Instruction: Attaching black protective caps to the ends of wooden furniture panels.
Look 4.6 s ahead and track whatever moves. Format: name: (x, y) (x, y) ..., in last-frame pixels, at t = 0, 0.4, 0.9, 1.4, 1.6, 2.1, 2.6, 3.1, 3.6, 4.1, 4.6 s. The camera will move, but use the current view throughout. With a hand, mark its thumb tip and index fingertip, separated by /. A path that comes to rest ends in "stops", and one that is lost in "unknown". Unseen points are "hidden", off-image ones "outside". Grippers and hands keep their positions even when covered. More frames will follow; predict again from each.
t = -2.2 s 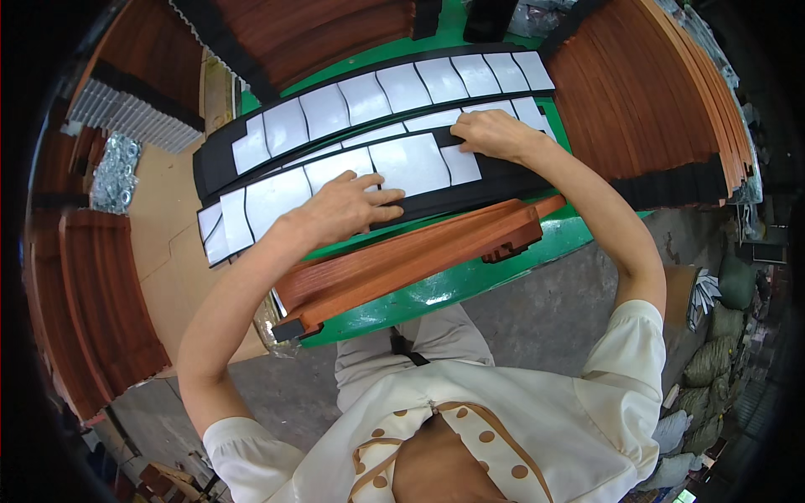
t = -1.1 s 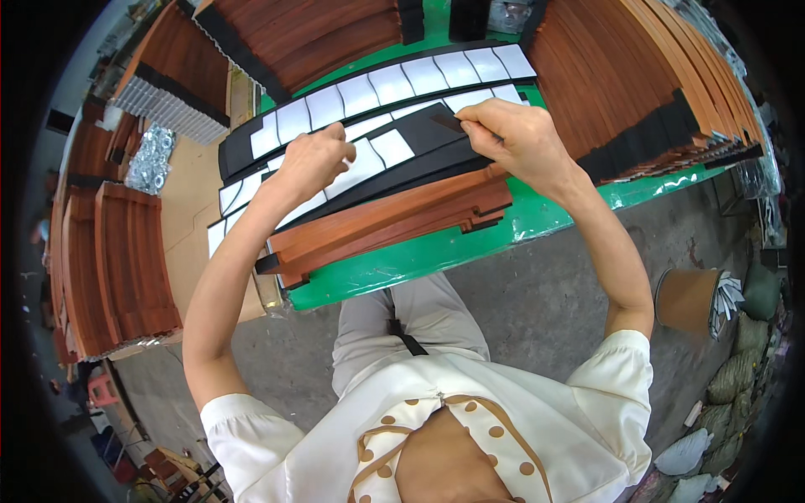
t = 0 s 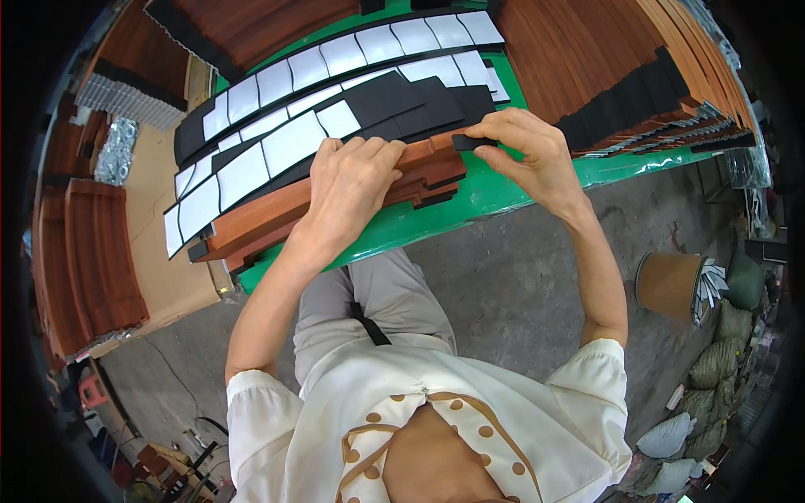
curved reddish wooden panel: (330, 195) (328, 197) (329, 196) (328, 197) (328, 197) (328, 198) (329, 197) (332, 186) (314, 191) (331, 188) (313, 202)
small black protective pad: (470, 142) (451, 141) (447, 143) (443, 143) (442, 145) (452, 140) (452, 140) (457, 127) (442, 144) hidden hidden
left hand: (396, 177)/(398, 148) (430, 158)/(424, 144) (433, 159)/(423, 142) (432, 159)/(423, 140) (433, 159)/(425, 140) (433, 158)/(425, 141) (433, 158)/(425, 143) (438, 159)/(452, 138) (196, 247)/(189, 237) (238, 265)/(229, 251) (195, 231)/(192, 208)
right hand: (480, 151)/(475, 131) (467, 149)/(459, 131) (463, 150)/(454, 133) (462, 150)/(453, 133) (461, 150)/(452, 134) (478, 145)/(473, 124) (475, 142)/(471, 128) (476, 150)/(464, 127) (502, 122)/(487, 115) (486, 158)/(489, 138) (433, 115)/(427, 98)

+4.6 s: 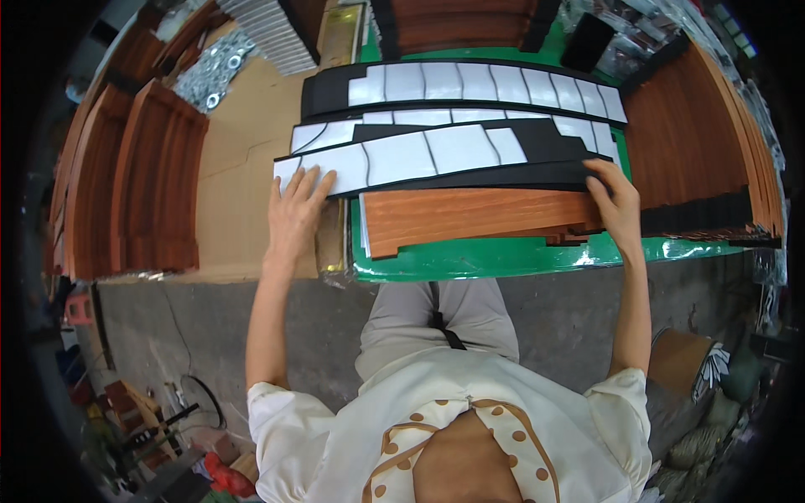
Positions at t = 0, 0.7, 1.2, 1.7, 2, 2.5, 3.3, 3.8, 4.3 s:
curved reddish wooden panel: (153, 176) (153, 176) (137, 120) (452, 65) (556, 108) (502, 209) (507, 224) stops
small black protective pad: hidden hidden hidden hidden hidden hidden (496, 118) (496, 130) (497, 138)
long black pad sheet with white backing: (447, 152) (440, 142) (432, 144) (454, 155) (454, 155) (454, 155) (430, 145) (431, 150) (429, 155)
left hand: (317, 194)/(326, 169) (174, 165)/(165, 152) (123, 173)/(122, 177) (412, 206)/(401, 176) (416, 220)/(402, 184) (392, 232)/(386, 204) (451, 172)/(474, 150) (460, 186)/(486, 161) (456, 198)/(490, 171)
right hand: (596, 182)/(594, 166) (561, 154)/(554, 149) (554, 167)/(546, 160) (441, 181)/(446, 127) (549, 194)/(546, 161) (530, 224)/(525, 197) (506, 127)/(503, 118) (501, 139)/(494, 121) (504, 140)/(505, 138)

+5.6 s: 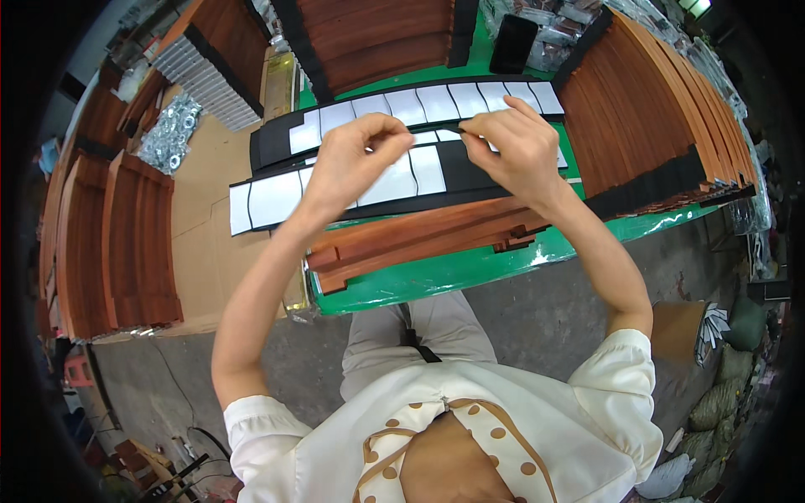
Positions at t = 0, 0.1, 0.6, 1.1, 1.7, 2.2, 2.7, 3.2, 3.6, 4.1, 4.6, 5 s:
curved reddish wooden panel: (434, 243) (434, 243) (434, 243) (440, 228) (433, 225) (434, 224) (434, 226) (434, 227) (436, 228) (421, 223) (429, 240) (403, 238)
small black protective pad: (450, 128) (464, 170) (504, 263) (563, 234) (545, 187) (544, 188) (543, 188) (545, 187) (548, 187) (547, 189) (560, 188) hidden
left hand: (405, 143)/(403, 142) (444, 179)/(435, 169) (480, 273)/(486, 257) (524, 248)/(530, 210) (531, 199)/(525, 187) (531, 198)/(524, 186) (531, 200)/(528, 187) (535, 200)/(527, 187) (535, 198)/(530, 189) (534, 202)/(546, 192) (534, 214)/(548, 198) (255, 188)/(251, 169)
right hand: (468, 133)/(468, 129) (484, 165)/(483, 163) (518, 271)/(521, 255) (565, 247)/(571, 231) (558, 193)/(555, 179) (556, 193)/(552, 181) (554, 193)/(551, 181) (559, 192)/(554, 176) (563, 190)/(559, 178) (554, 182)/(549, 166) (579, 170)/(576, 150) (434, 115)/(425, 109)

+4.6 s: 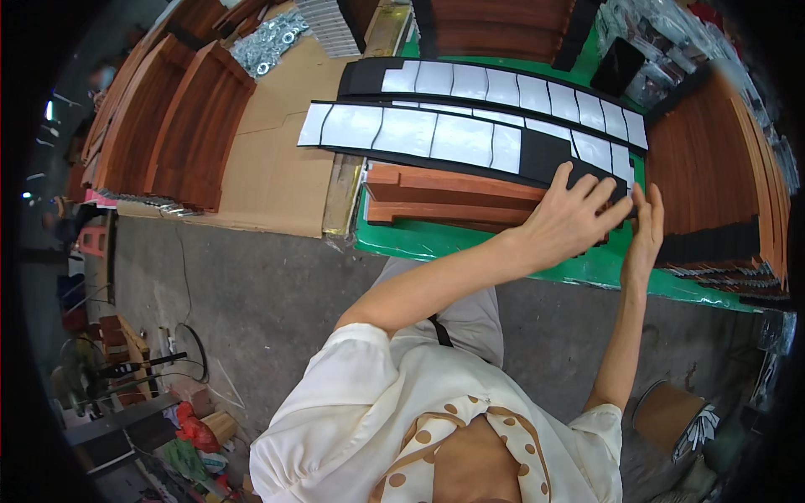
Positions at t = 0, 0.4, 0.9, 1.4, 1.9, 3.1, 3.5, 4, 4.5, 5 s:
curved reddish wooden panel: (491, 215) (471, 195) (471, 195) (471, 195) (471, 195) (479, 191) (479, 192) (476, 191) (498, 189) (495, 200)
small black protective pad: (630, 211) hidden hidden hidden hidden (577, 196) (577, 195) (590, 202) (621, 212) hidden
small black protective pad: hidden hidden (410, 69) (410, 52) (369, 89) (400, 174) (399, 175) (407, 174) (393, 172) hidden
left hand: (600, 223)/(619, 213) (344, 101)/(346, 82) (398, 107)/(392, 89) (393, 96)/(390, 80) (359, 94)/(359, 91) (392, 189)/(387, 170) (392, 189)/(387, 170) (389, 188)/(392, 169) (369, 179)/(371, 164) (370, 208)/(366, 182)
right hand: (652, 204)/(654, 185) (537, 95)/(530, 87) (417, 75)/(416, 73) (415, 52)/(416, 53) (376, 97)/(374, 84) (412, 185)/(405, 166) (411, 186)/(404, 167) (430, 179)/(423, 152) (638, 196)/(645, 198) (616, 232)/(626, 217)

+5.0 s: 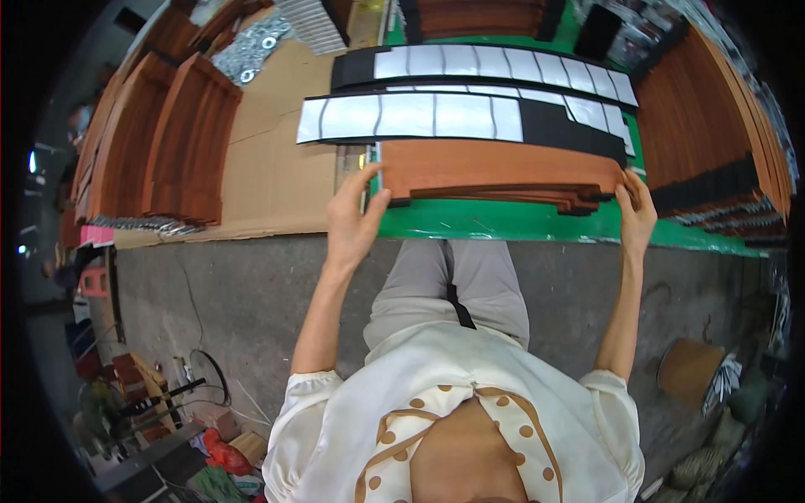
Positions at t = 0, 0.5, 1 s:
curved reddish wooden panel: (503, 169) (487, 175) (487, 175)
left hand: (382, 191)/(375, 165) (338, 142)/(334, 124) (174, 142)/(159, 142)
right hand: (621, 186)/(627, 171) (606, 141)/(603, 129) (526, 96)/(520, 94)

